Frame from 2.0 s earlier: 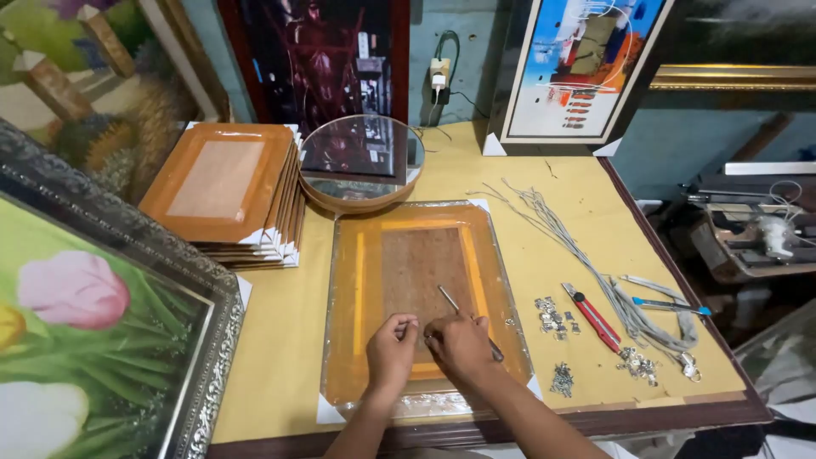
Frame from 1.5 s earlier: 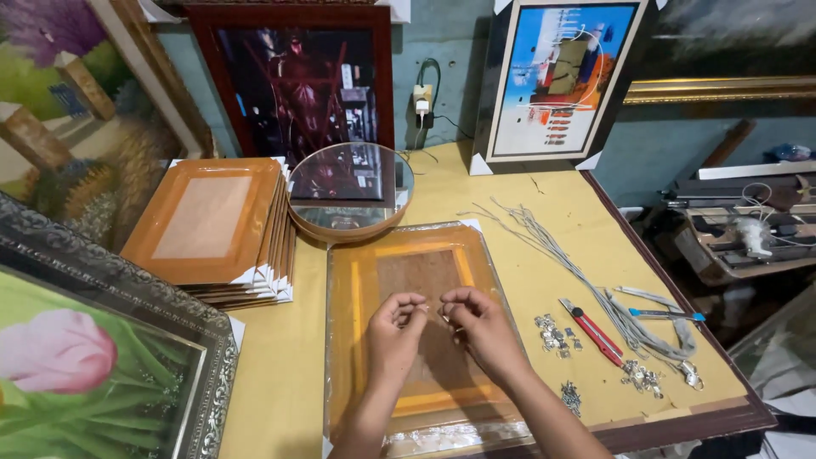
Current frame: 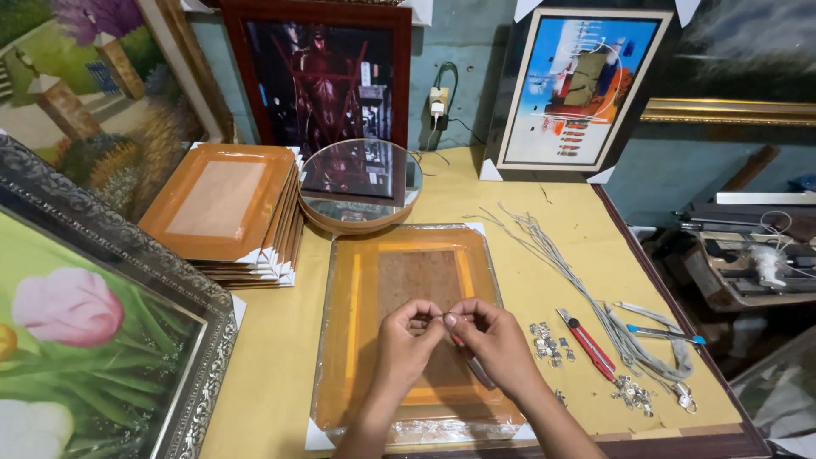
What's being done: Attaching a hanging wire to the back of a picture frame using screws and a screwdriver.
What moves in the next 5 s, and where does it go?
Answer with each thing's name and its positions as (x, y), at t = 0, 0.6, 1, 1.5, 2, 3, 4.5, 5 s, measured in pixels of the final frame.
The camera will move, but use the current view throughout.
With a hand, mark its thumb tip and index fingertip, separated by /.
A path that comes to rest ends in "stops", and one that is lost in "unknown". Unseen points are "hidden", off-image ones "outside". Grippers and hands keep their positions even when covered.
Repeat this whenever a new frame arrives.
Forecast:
small silver metal hanger clip: (444, 317) (462, 305) (459, 308) (457, 315) (456, 313) (456, 314) (461, 304) (467, 301)
left hand: (443, 322)/(444, 324) (456, 306)/(463, 302) (453, 311)/(461, 305) (450, 316)/(453, 314) (452, 310)/(452, 308) (453, 308)/(453, 307) (457, 306)/(456, 301) (463, 307)/(466, 299)
right hand: (447, 319)/(446, 323) (465, 303)/(452, 300) (462, 304)/(452, 298) (459, 312)/(458, 318) (460, 312)/(457, 314) (457, 309)/(460, 314) (467, 303)/(456, 309) (469, 300)/(457, 306)

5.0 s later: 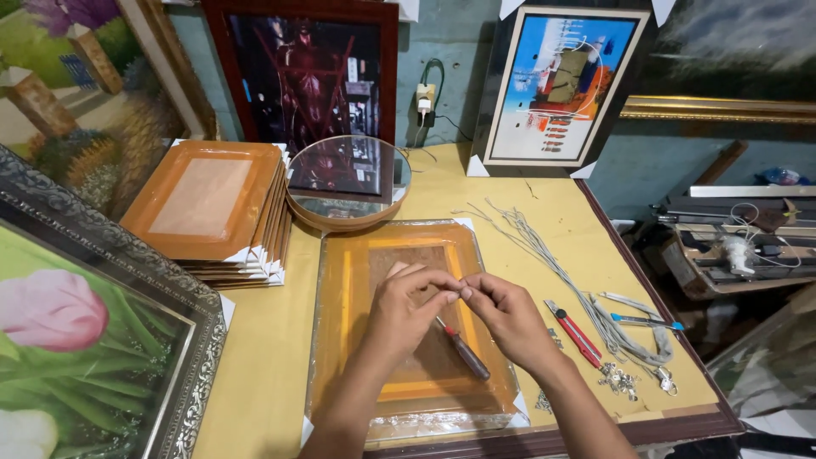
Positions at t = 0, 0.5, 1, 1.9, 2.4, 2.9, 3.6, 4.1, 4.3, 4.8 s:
left hand: (457, 296)/(460, 287) (466, 307)/(468, 294) (467, 309)/(466, 308) (451, 300)/(459, 298) (461, 301)/(452, 300) (450, 288)/(452, 295) (450, 285)/(453, 277) (454, 297)/(455, 283) (450, 290)/(457, 279) (448, 299)/(451, 293)
right hand: (462, 288)/(450, 295) (470, 300)/(465, 304) (465, 298)/(468, 302) (492, 267)/(454, 257) (487, 268)/(458, 253) (470, 278)/(449, 259) (458, 284)/(463, 270) (458, 293)/(470, 272) (457, 294)/(466, 272) (456, 299)/(465, 282)

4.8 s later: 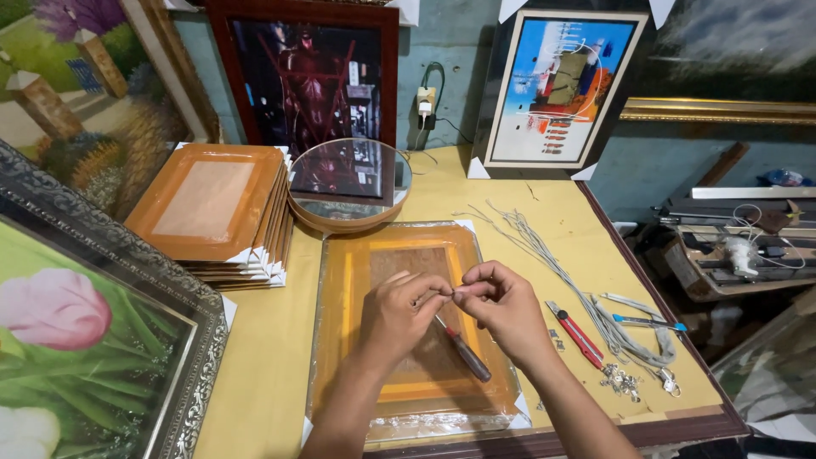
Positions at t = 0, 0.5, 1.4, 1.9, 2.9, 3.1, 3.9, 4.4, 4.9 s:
small silver metal hanger clip: (453, 295) (451, 297) (449, 297) (450, 298) (452, 295) (456, 297) (428, 315) (409, 333) (395, 354)
left hand: (447, 300)/(450, 294) (441, 305)/(441, 300) (440, 305)/(443, 295) (436, 309)/(443, 300) (444, 301)/(450, 298) (445, 297)/(454, 297) (423, 326)/(427, 319) (404, 337)/(405, 334) (393, 353)/(391, 347)
right hand: (455, 300)/(465, 283) (454, 303)/(459, 287) (454, 298)/(446, 287) (450, 304)/(451, 279) (459, 299)/(460, 277) (457, 292)/(454, 280) (431, 322)/(431, 321) (421, 340)/(420, 331) (428, 344)/(419, 338)

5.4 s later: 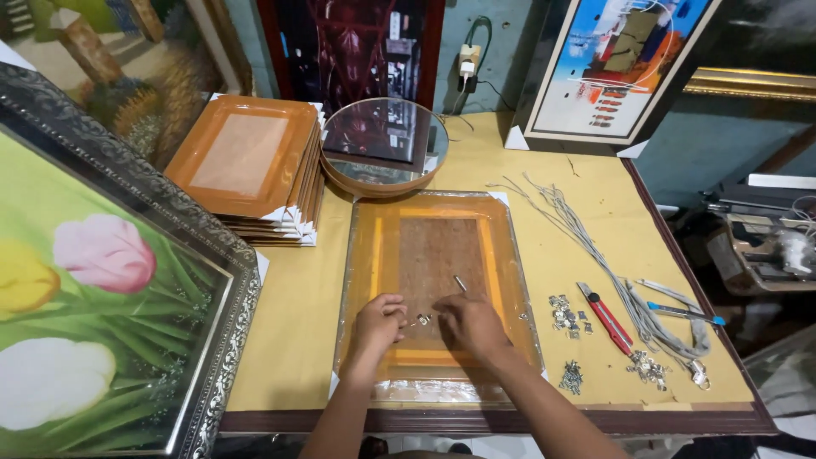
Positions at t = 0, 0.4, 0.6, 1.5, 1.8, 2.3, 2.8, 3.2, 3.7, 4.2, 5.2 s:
small silver metal hanger clip: (422, 320) (422, 320) (418, 318) (421, 294) (463, 293) (474, 286) (475, 277) (477, 270) (490, 269) (491, 274) (499, 275)
left hand: (402, 313)/(400, 299) (400, 320)/(402, 307) (412, 314)/(411, 308) (412, 298)/(415, 290) (452, 299)/(455, 291) (472, 293)/(472, 285) (470, 285)/(468, 280) (474, 280)/(474, 269) (485, 276)/(485, 267) (487, 279)/(486, 267) (495, 280)/(485, 257)
right hand: (443, 312)/(435, 306) (436, 324)/(437, 320) (431, 322)/(429, 315) (437, 302)/(429, 292) (465, 300)/(466, 288) (486, 287)/(486, 271) (486, 284)/(478, 268) (490, 278)/(484, 265) (498, 271)/(501, 265) (495, 276)/(497, 270) (504, 282)/(507, 273)

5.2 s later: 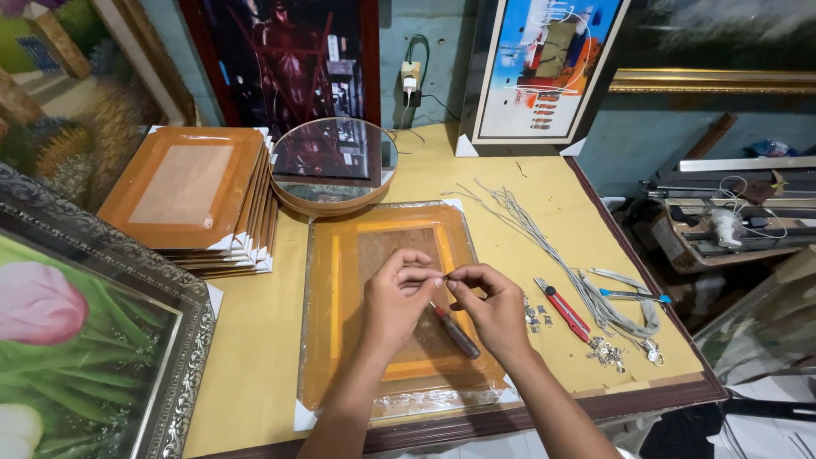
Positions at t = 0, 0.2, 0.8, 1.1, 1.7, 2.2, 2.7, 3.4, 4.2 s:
small silver metal hanger clip: (445, 278) (446, 278) (448, 280) (447, 282) (421, 287) (389, 307) (383, 295) (375, 297) (340, 311)
left hand: (439, 282)/(427, 261) (440, 281)/(425, 263) (443, 285)/(435, 268) (442, 283)/(429, 270) (415, 286)/(395, 277) (386, 308)/(368, 300) (381, 298)/(365, 288) (371, 304)/(356, 297) (336, 316)/(325, 313)
right hand: (450, 284)/(452, 275) (450, 285)/(452, 276) (454, 282)/(463, 272) (451, 285)/(465, 288) (428, 281)/(424, 288) (420, 335)/(426, 340) (417, 331)/(418, 340) (419, 296)/(416, 290) (372, 339)/(373, 338)

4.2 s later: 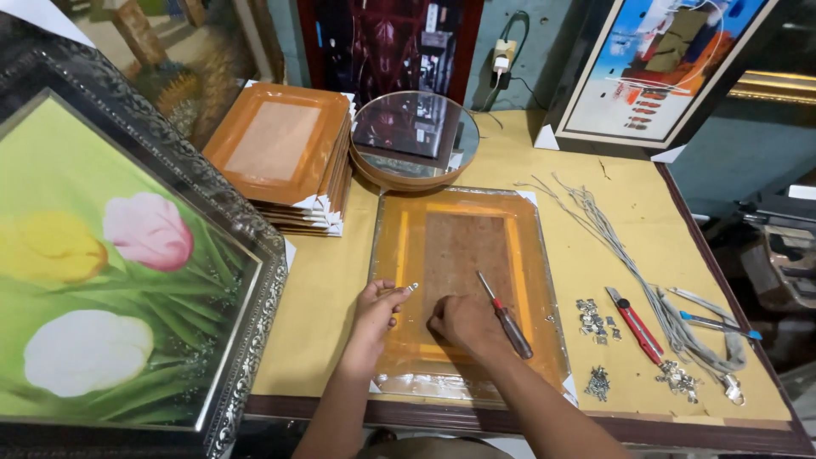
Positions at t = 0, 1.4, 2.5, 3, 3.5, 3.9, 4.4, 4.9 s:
small silver metal hanger clip: (411, 288) (423, 298) (422, 290) (501, 276) (513, 280) (515, 288) stops
left hand: (408, 292)/(395, 287) (418, 303)/(405, 287) (421, 294)/(408, 282) (501, 281)/(483, 264) (514, 285)/(497, 265) (513, 291)/(496, 269) (515, 297)/(495, 271) (523, 298)/(494, 268)
right hand: (436, 321)/(437, 319) (431, 298)/(427, 296) (442, 292)/(440, 299) (514, 272)/(516, 262) (519, 283)/(509, 268) (520, 292)/(510, 284) (516, 291)/(509, 296) (512, 291)/(509, 298)

